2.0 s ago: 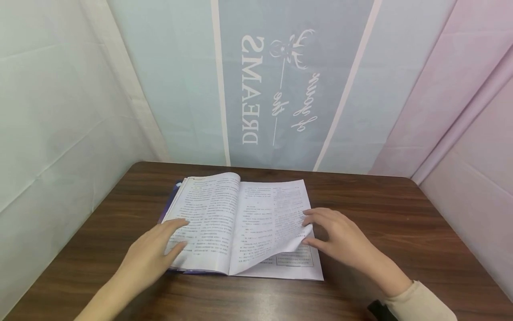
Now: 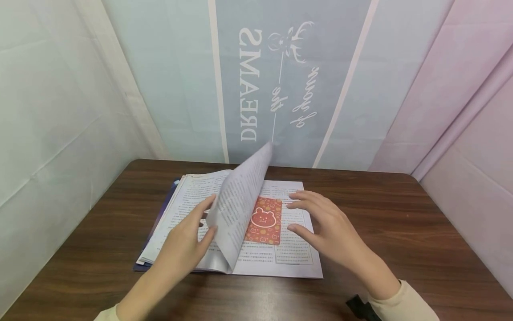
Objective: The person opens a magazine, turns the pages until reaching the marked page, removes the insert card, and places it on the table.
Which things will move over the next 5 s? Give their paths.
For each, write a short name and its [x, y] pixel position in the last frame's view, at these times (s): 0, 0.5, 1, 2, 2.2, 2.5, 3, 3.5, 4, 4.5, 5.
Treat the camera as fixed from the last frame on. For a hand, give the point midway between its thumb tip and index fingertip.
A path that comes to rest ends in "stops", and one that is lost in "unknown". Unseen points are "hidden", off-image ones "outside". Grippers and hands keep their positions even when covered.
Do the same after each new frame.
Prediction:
printed magazine page: [239, 203] [220, 203] [206, 210] [200, 220] stops
left hand: [217, 214] [192, 216] [174, 222] [166, 247] stops
right hand: [293, 220] [301, 230] [310, 247] [316, 261] [316, 262] [315, 259] [303, 235] [280, 213] [269, 203] [268, 206] [267, 199]

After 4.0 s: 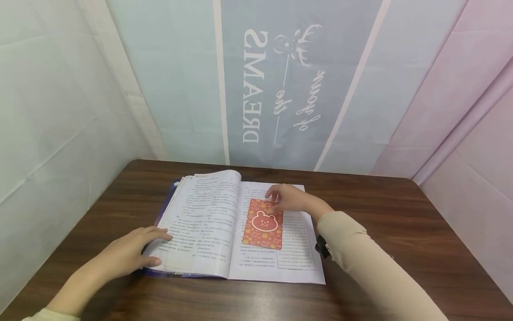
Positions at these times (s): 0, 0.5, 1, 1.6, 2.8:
red patterned bear card: [264, 223] [262, 223] [263, 221] [270, 219] [338, 228]
right hand: [271, 207] [269, 209] [269, 203] [278, 194] [338, 205]

